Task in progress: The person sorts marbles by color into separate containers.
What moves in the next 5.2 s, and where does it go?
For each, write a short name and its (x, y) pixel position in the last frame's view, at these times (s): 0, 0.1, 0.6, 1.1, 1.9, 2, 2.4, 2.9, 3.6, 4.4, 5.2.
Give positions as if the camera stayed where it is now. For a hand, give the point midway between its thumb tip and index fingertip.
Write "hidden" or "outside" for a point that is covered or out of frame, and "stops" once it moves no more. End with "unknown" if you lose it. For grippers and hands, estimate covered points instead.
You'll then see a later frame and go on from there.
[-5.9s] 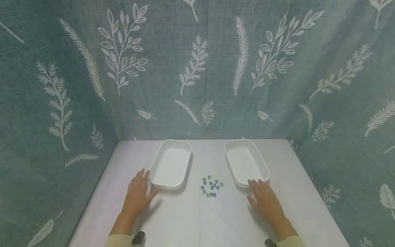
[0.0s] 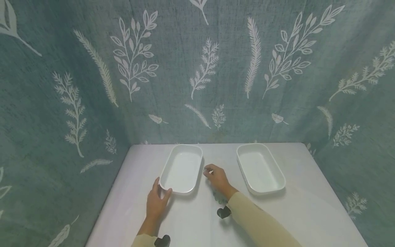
blue glass marble: (205, 169) (204, 169) (202, 168) (200, 167) (201, 168) (195, 180) stops
right hand: (200, 169) (199, 168) (195, 167) (193, 167) (193, 166) (193, 167) (194, 167) (201, 167) (214, 173) (223, 191) (222, 199)

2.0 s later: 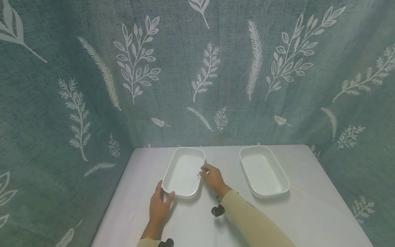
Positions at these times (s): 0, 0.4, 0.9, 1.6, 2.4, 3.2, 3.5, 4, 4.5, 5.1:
right hand: (196, 169) (196, 170) (203, 170) (216, 176) (226, 194) (225, 202) (225, 203) (224, 202) (225, 201) (220, 198)

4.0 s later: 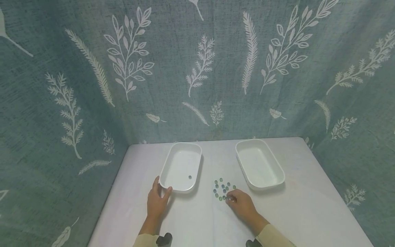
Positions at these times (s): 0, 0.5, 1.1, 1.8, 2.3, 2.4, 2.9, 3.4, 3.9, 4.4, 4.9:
blue glass marble: (227, 198) (227, 197) (223, 193) (208, 185) (201, 183) (200, 183) (196, 183) (195, 184) (194, 186) (176, 179) (176, 179)
right hand: (221, 196) (221, 194) (216, 192) (203, 184) (196, 182) (194, 181) (190, 181) (188, 182) stops

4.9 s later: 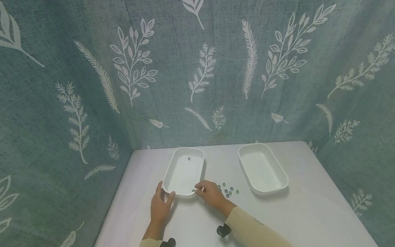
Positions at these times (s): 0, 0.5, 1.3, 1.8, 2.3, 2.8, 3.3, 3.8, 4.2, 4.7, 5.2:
blue glass marble: (231, 189) hidden hidden (232, 188) (231, 188) (231, 187) (231, 186) (229, 184) (225, 183) (219, 183) (212, 183)
right hand: (190, 188) (204, 185) (225, 182) (227, 185) (227, 186) (226, 186) (226, 184) (224, 183) (219, 182) (213, 182) (207, 183)

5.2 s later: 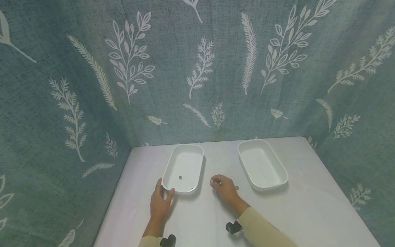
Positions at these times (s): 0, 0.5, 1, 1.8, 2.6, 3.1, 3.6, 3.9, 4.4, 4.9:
blue glass marble: (212, 181) (206, 182) (200, 183) (198, 185) (193, 170) stops
right hand: (206, 180) (199, 181) (193, 182) (190, 182) (190, 182) (194, 182) (210, 178) (218, 178) (222, 182) (220, 183)

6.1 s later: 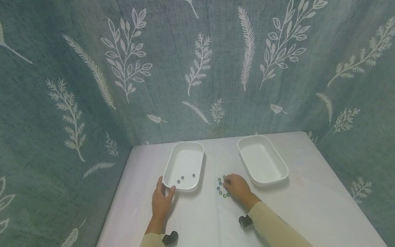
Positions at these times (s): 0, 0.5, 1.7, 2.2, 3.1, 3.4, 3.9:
blue glass marble: (225, 181) (225, 178) (225, 175) (220, 175) (207, 176) (205, 176) (200, 176)
right hand: (219, 181) (219, 177) (219, 172) (214, 173) (202, 175) (199, 175) (195, 174)

